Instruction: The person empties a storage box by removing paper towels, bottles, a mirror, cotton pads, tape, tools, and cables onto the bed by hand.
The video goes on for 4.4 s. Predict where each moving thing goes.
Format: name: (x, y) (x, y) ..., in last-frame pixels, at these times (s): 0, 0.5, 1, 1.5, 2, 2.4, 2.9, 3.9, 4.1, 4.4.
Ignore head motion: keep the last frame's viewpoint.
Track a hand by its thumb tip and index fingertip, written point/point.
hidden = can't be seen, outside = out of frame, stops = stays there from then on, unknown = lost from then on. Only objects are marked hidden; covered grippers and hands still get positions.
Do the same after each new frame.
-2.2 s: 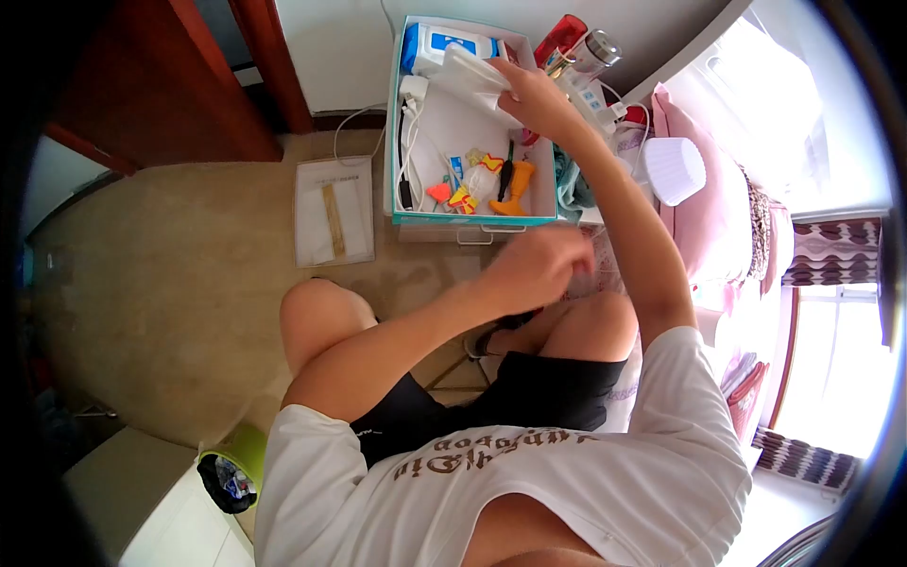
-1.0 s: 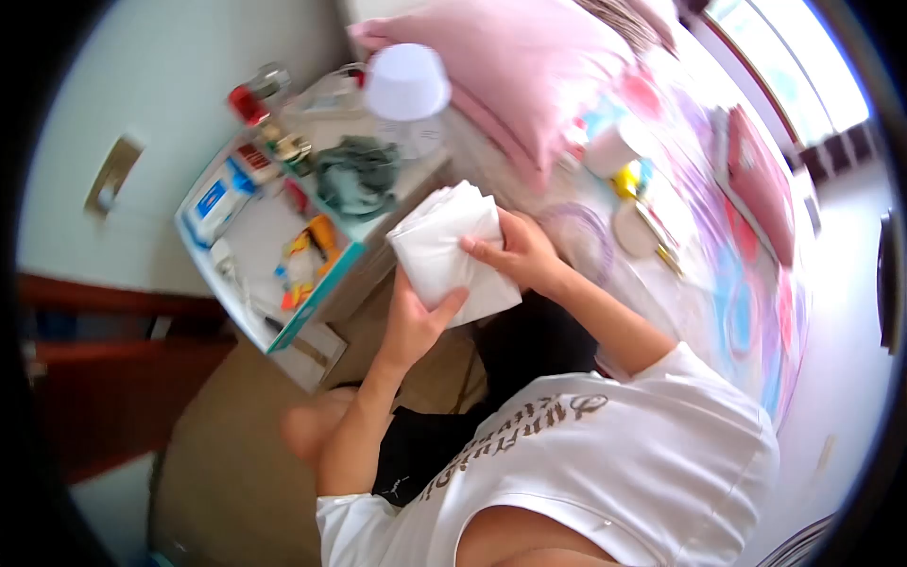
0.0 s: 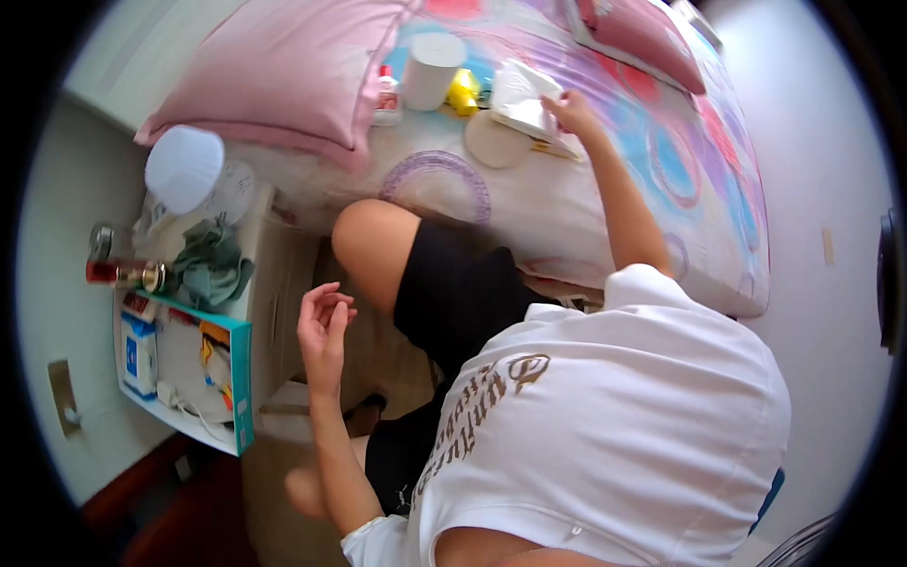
yellow-red winder with white string: (217, 369) (217, 369) (224, 372) (175, 339) (243, 251) (513, 37) (480, 48) hidden hidden hidden
slim blue-and-white thermometer case: (203, 385) (203, 385) (203, 385) (203, 385) hidden hidden hidden (183, 356) (180, 356) (178, 291)
left hand: (344, 303)/(341, 286) (230, 351)/(223, 343) (163, 417)/(159, 409) (165, 404)/(161, 396) (191, 367)/(187, 357) (205, 353)/(202, 343) (188, 368)/(184, 358) (182, 376)/(164, 367) (182, 374)/(164, 370) (201, 361)/(184, 355)
right hand: (537, 101)/(558, 103) (334, 171)/(307, 171) (221, 368)/(209, 382) (180, 369)/(172, 347) (225, 265)/(221, 254) (519, 22)/(502, 31) (482, 26)/(495, 33) (196, 361)/(188, 347) (189, 359)/(184, 340) (186, 304)/(191, 286)

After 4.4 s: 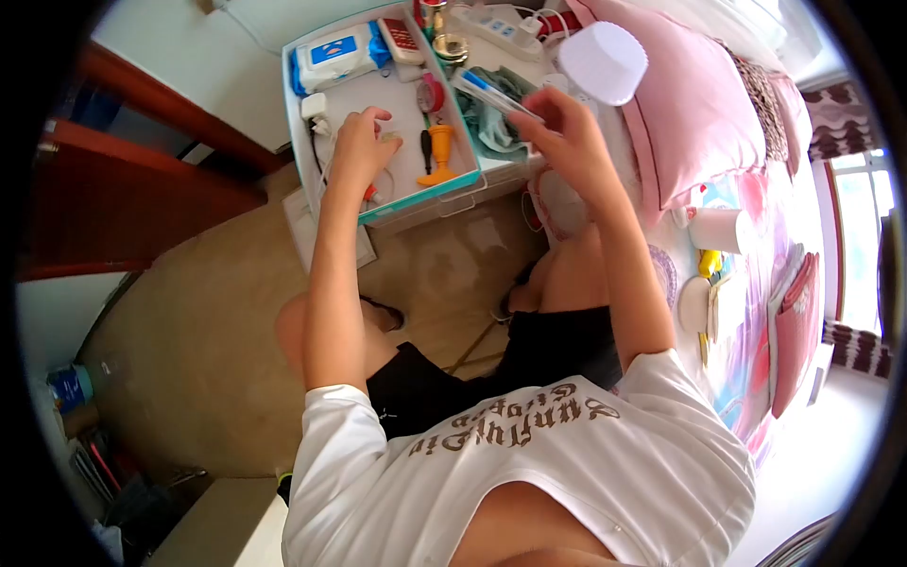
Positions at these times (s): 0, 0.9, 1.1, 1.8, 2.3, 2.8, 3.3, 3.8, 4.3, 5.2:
slim blue-and-white thermometer case: (496, 96) (724, 301) stops
small pale green flower-shaped piece: (388, 137) (407, 129) (567, 231) (521, 207) (520, 202) hidden hidden hidden hidden hidden
white nightstand drawer: (456, 200) (456, 200) (456, 200) (456, 200) (470, 200) (473, 221) stops
small coral-and-white plastic piece: (370, 193) (370, 193) (370, 193) (370, 193) (370, 193) (370, 193) (364, 191) (387, 153) (389, 148) (392, 139)
thin green-handled pick tool: (369, 177) (369, 177) (369, 177) (369, 177) (369, 177) (369, 177) (369, 177) (369, 177) (372, 180) (513, 154)
left hand: (394, 140)/(387, 116) (415, 132)/(412, 111) (549, 231)/(559, 200) (478, 218)/(476, 223) (453, 221)/(458, 215) (461, 235)/(475, 235) (515, 281)/(520, 269) (517, 285)/(524, 277) (518, 285)/(528, 276) (527, 258)/(537, 252)
right hand: (512, 118)/(523, 115) (768, 308)/(772, 309) (705, 268)/(708, 252) (523, 216)/(529, 212) (522, 211)/(524, 214) (508, 202)/(504, 200) (368, 188)/(361, 170) (377, 166)/(372, 153) (377, 186)/(365, 178) (518, 98)/(522, 94)

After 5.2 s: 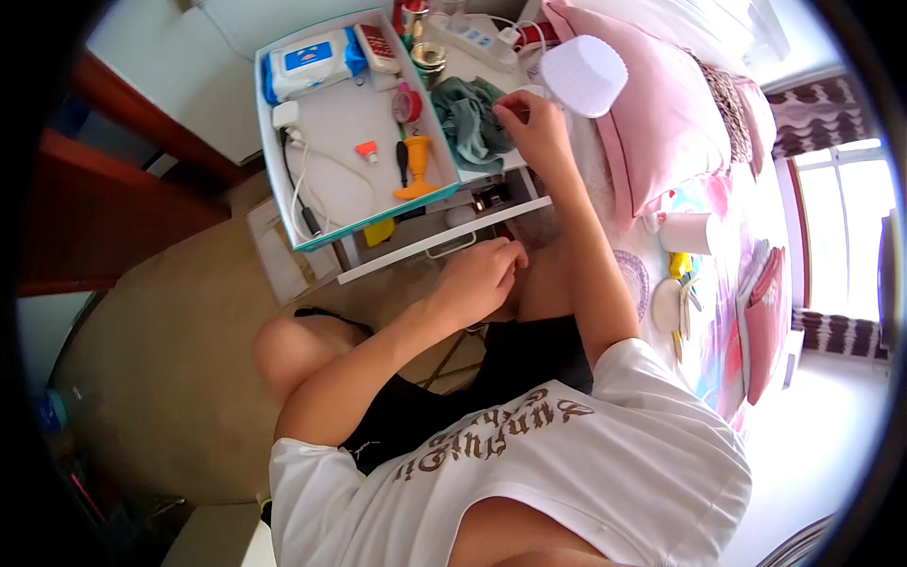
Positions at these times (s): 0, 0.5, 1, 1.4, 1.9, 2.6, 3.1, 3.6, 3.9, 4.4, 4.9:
thin green-handled pick tool: (493, 166) (571, 160) (665, 274) hidden hidden hidden hidden hidden hidden hidden hidden
white charger with short black cable: (286, 115) (286, 115) (286, 115) (286, 115) (286, 115) (286, 115) (286, 115) (303, 63) (320, 86) (421, 225) (428, 230)
left hand: (509, 271)/(519, 264) (520, 264)/(530, 260) (526, 276)/(536, 274) (523, 278)/(533, 272) (456, 192)/(470, 190) (367, 153)/(374, 152) (342, 156)/(348, 155) (225, 166)/(221, 157) (249, 129)/(278, 113) (430, 232)/(419, 198) (436, 240)/(435, 211)
right hand: (498, 110)/(501, 105) (575, 186)/(576, 177) (658, 280)/(663, 275) (664, 274)/(667, 269) (530, 187)/(530, 176) (279, 145)/(299, 136) (281, 145)/(300, 145) (295, 93)/(304, 107) (333, 138)/(346, 144) (489, 252)/(488, 249) (470, 220)/(468, 209)

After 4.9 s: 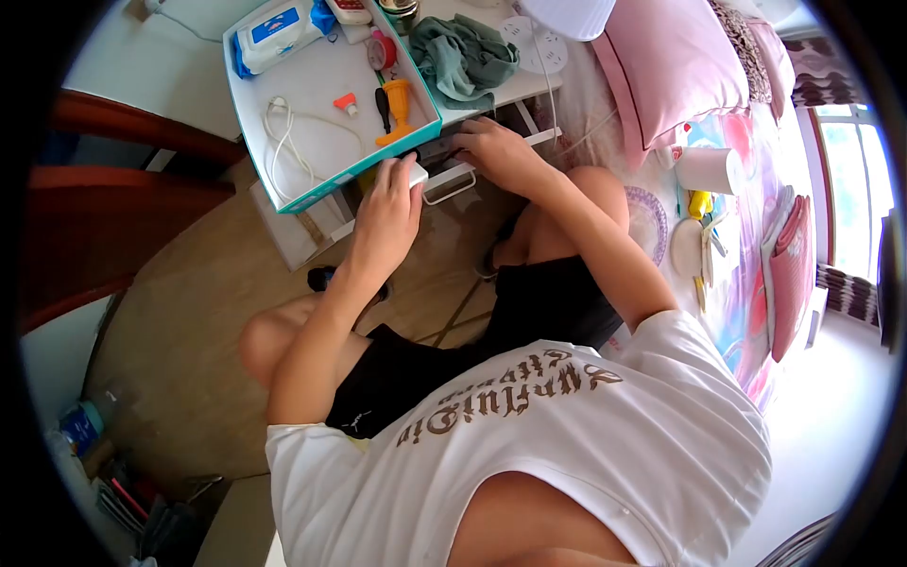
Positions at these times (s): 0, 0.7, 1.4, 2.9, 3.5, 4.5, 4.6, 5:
white cable: (291, 145) (291, 145) (291, 145) (477, 118) (415, 162) (459, 145) stops
red tape roll: (381, 52) (381, 52) (381, 52) (381, 52) (381, 52) (362, 45) (374, 38) (508, 70)
left hand: (420, 184)/(416, 154) (412, 171)/(412, 179) (426, 194)/(426, 195) (387, 207)/(402, 221) (442, 199)/(452, 195) (449, 205)/(448, 178) (449, 205)/(448, 176) (457, 203)/(460, 175)
right hand: (461, 160)/(458, 148) (446, 159)/(476, 168) (293, 110)/(319, 88) (449, 114)/(436, 113) (441, 164)/(434, 149) (375, 52)/(372, 40) (392, 46)/(392, 34) (521, 89)/(522, 79)

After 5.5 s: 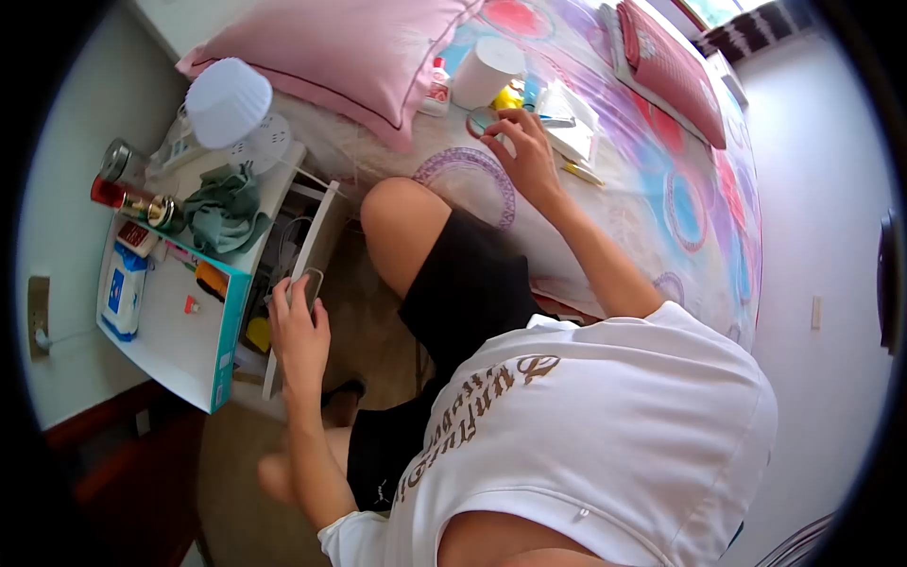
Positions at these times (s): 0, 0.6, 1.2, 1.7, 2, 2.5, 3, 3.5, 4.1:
red tape roll: (482, 123) (503, 138) (520, 150) stops
orange T-shaped plastic tool: (213, 278) (213, 278) (227, 297) (178, 284) (150, 273) (161, 268) (174, 256) (179, 245) (183, 250)
left hand: (315, 303)/(304, 279) (315, 304)/(303, 281) (308, 308)/(296, 288) (298, 311)/(291, 297) (142, 341)/(131, 337) (159, 283)/(150, 271) (171, 277)/(161, 260) (174, 276)/(166, 259) (174, 278)/(170, 264)
right hand: (485, 140)/(492, 133) (524, 153)/(536, 139) (202, 295)/(193, 304) (184, 304)/(171, 305) (128, 304)/(135, 290) (130, 253)/(126, 241) (138, 249)/(136, 247) (153, 249)/(133, 251) (163, 241)/(139, 257)

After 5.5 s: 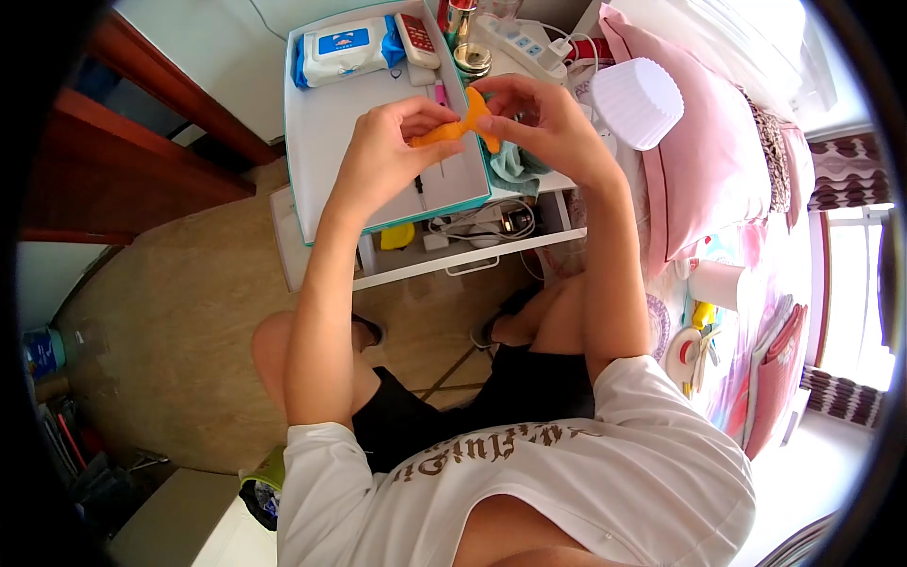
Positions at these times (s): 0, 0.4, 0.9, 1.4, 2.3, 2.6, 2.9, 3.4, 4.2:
left hand: (462, 145)/(455, 119) (462, 145)/(451, 123) (468, 147)/(455, 130) (464, 147)/(456, 126) (458, 142)/(458, 136) (463, 141)/(461, 135) (460, 138)/(461, 133) (460, 140)/(471, 133) (457, 140)/(468, 137)
right hand: (494, 119)/(481, 105) (494, 115)/(489, 94) (501, 102)/(493, 89) (499, 103)/(494, 81) (504, 116)/(483, 88) (503, 96)/(492, 81) (498, 114)/(484, 98) (505, 97)/(493, 76) (499, 100)/(486, 85)

